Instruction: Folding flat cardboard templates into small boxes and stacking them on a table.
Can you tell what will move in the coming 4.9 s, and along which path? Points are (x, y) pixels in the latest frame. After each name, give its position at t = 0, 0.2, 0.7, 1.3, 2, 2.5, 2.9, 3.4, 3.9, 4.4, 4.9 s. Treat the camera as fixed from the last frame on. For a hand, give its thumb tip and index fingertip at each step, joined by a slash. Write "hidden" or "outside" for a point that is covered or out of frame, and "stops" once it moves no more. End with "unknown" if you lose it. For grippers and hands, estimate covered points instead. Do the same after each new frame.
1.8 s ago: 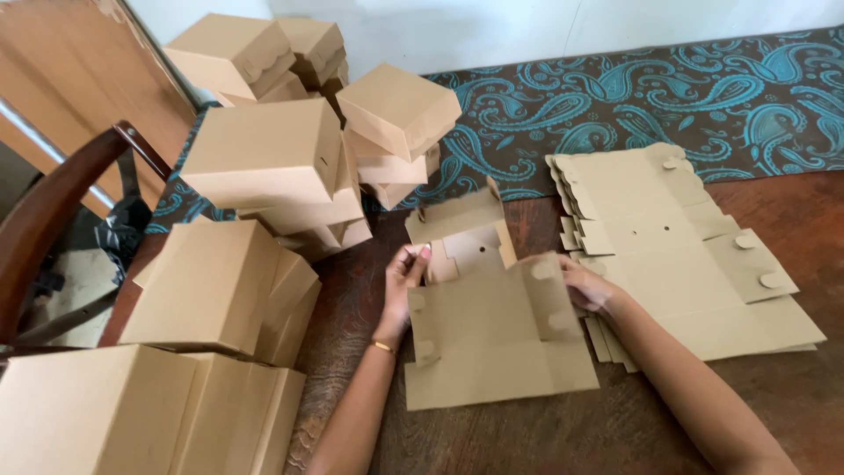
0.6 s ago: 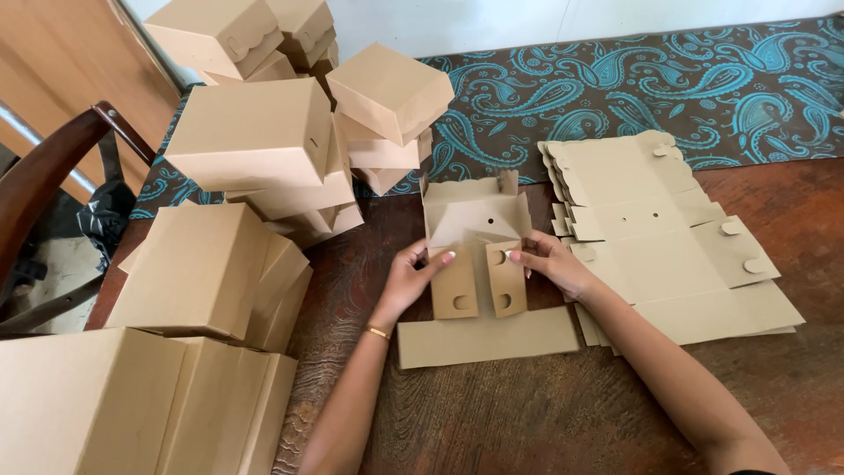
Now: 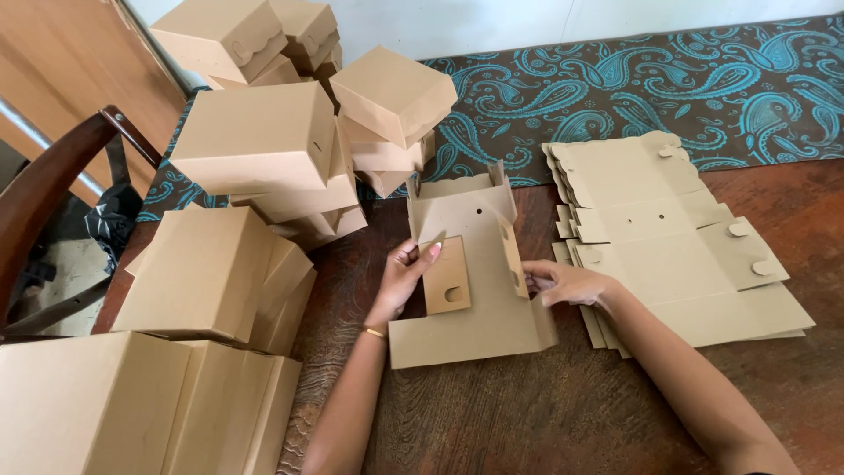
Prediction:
brown cardboard box template: (472, 268) (466, 262) (482, 222) (489, 215) (487, 246) (492, 275) (488, 276) (478, 281) (479, 282) stops
left hand: (429, 248)/(426, 251) (427, 247)/(426, 237) (411, 233)/(440, 219) (478, 275)/(459, 249) (452, 332)/(478, 301) (473, 341)/(474, 327) (474, 334)/(451, 291) (485, 373)/(463, 292) (483, 372)/(464, 302) (469, 352)/(456, 297) (472, 364)/(459, 302)
right hand: (527, 308)/(497, 283) (501, 292)/(500, 294) (518, 251)/(514, 244) (526, 245)/(552, 223) (518, 356)/(522, 300) (526, 336)/(526, 328) (515, 337)/(528, 318) (507, 374)/(509, 307) (509, 379)/(510, 322) (527, 336)/(510, 315) (522, 348)/(507, 322)

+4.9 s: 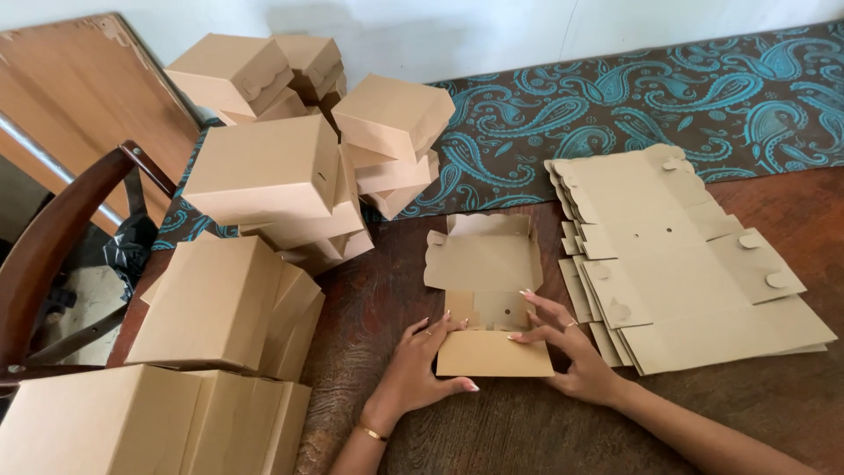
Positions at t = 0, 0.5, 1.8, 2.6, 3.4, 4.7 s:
brown cardboard box template: (489, 301) (493, 294) (494, 299) (483, 321) (480, 325) (499, 347)
left hand: (479, 386)/(464, 322) (469, 354)/(464, 322) (473, 346)/(462, 335) (488, 372)/(452, 301) (452, 333)/(447, 317) (477, 360)/(461, 319)
right hand: (529, 368)/(513, 342) (533, 347)/(518, 323) (532, 338)/(536, 329) (525, 348)/(513, 328) (524, 352)/(529, 303) (536, 333)/(526, 310)

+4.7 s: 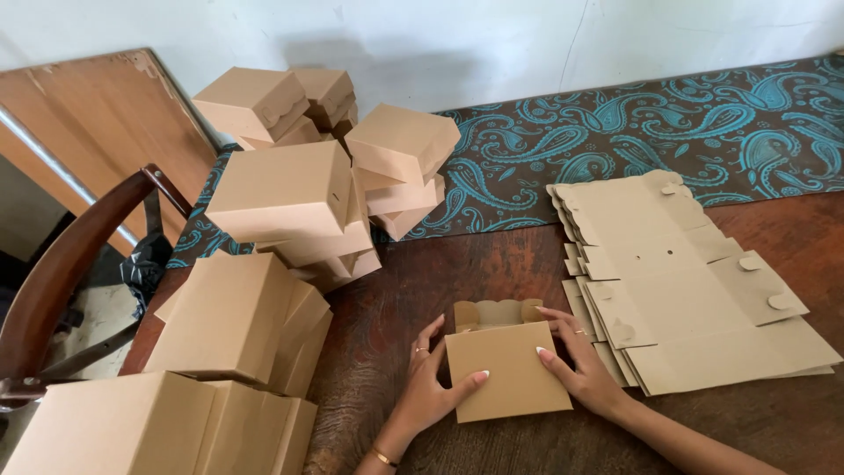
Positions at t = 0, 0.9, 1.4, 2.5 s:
left hand: (483, 376)/(467, 335) (469, 361)/(458, 323) (464, 359)/(463, 327) (469, 366)/(457, 328)
right hand: (541, 350)/(531, 328) (541, 340)/(529, 346) (540, 343)/(522, 334) (533, 380)/(520, 335)

